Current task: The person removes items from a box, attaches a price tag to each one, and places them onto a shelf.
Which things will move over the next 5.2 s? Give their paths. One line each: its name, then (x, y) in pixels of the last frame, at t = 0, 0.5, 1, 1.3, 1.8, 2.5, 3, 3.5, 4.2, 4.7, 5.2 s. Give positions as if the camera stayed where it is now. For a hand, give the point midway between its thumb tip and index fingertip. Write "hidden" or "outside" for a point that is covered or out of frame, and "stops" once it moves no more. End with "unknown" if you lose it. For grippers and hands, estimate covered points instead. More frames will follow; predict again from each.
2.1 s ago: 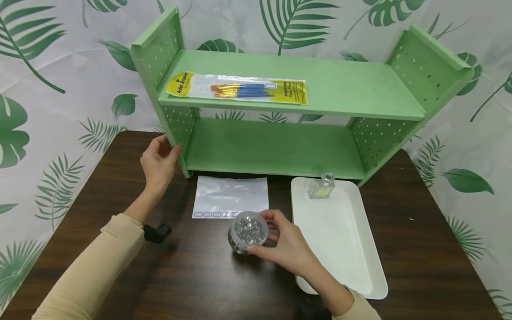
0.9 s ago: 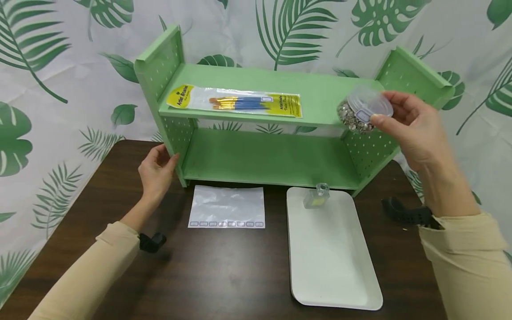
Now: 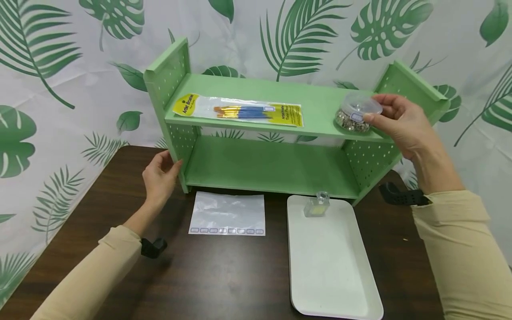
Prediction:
left hand: (180, 156) (180, 157) (180, 157) (180, 157) (180, 157) (180, 157) (180, 157) (180, 157) (180, 157) (180, 157) (175, 170)
right hand: (371, 110) (370, 112) (370, 110) (372, 109) (374, 108) (376, 107) (405, 113) (379, 183) (364, 216) (361, 223) (360, 223)

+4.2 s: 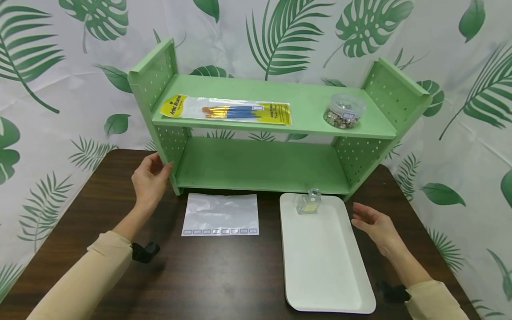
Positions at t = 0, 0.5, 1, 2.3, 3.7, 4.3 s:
small square glass bottle: (309, 203) (309, 203) (309, 203) (311, 204) (314, 208) (288, 209)
left hand: (170, 159) (170, 159) (165, 172) (308, 194) (318, 197) (291, 194)
right hand: (355, 211) (352, 218) (351, 218) (352, 220) stops

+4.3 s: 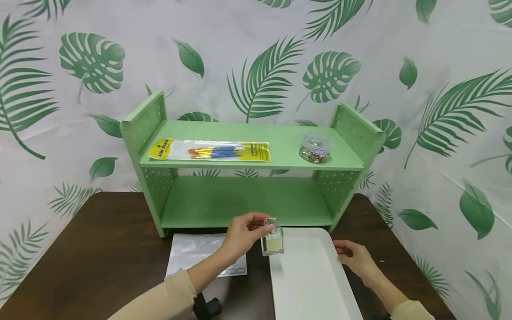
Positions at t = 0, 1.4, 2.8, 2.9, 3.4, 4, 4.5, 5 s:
small square glass bottle: (272, 238) (215, 279) (214, 279) (214, 280) (214, 279) (213, 276) (212, 273) (212, 268)
left hand: (275, 223) (218, 267) (216, 271) (216, 271) (216, 270) (215, 268) (213, 266) (210, 259)
right hand: (339, 250) (337, 247) (337, 247) (337, 247) (337, 247) (336, 245) (333, 243) (330, 238)

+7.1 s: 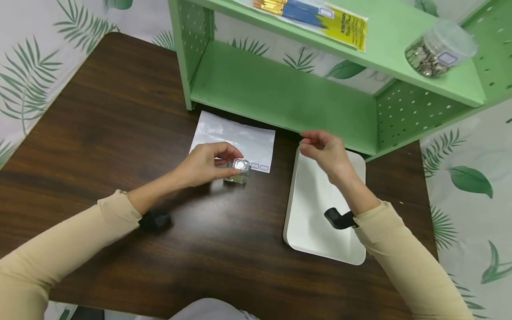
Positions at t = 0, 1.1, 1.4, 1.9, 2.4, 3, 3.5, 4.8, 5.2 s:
small blue-bordered price sticker: (194, 151) (194, 151) (194, 151) (194, 151) (194, 151) (194, 160) stops
left hand: (242, 167) (244, 169) (244, 170) (230, 153) (197, 128) stops
right hand: (304, 142) (274, 149) (275, 151) (275, 153) (275, 154) (275, 157) (275, 156) (277, 154) (279, 151)

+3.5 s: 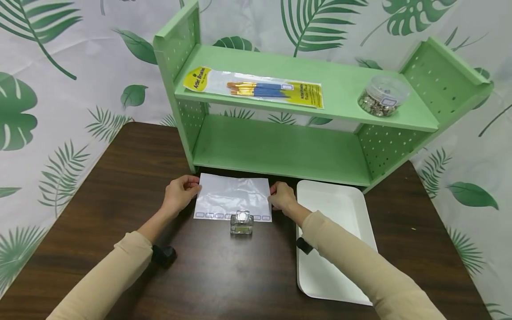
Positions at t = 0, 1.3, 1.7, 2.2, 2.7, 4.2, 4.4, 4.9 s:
white sheet of price labels: (234, 197) (233, 197) (235, 194) (241, 189) (244, 187) (247, 186) (245, 187) (238, 192)
small blue-bordered price sticker: (200, 215) (199, 215) (200, 214) (205, 206) (206, 204) (210, 203) (208, 205) (201, 207)
left hand: (202, 184) (201, 183) (201, 181) (200, 190) (207, 202) (209, 204) (208, 205) (201, 207)
right hand: (273, 197) (274, 195) (276, 192) (282, 188) (285, 189) (286, 188) (285, 189) (278, 194)

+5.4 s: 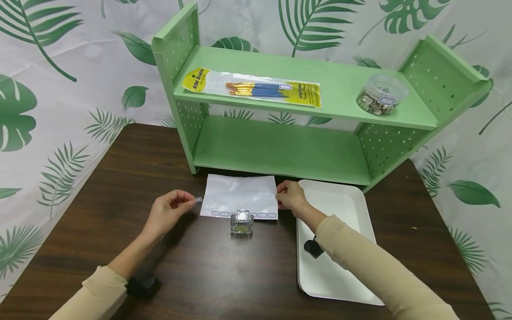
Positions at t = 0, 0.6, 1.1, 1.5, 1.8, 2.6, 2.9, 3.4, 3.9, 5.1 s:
small blue-bordered price sticker: (198, 199) (218, 218) (230, 231) (240, 236) (241, 235) (242, 230) stops
left hand: (197, 202) (217, 219) (229, 232) (238, 237) (239, 236) (240, 231) stops
right hand: (279, 194) (282, 191) (267, 218) (253, 237) (249, 237) (251, 233) (250, 232) (250, 231) (250, 231) (252, 221)

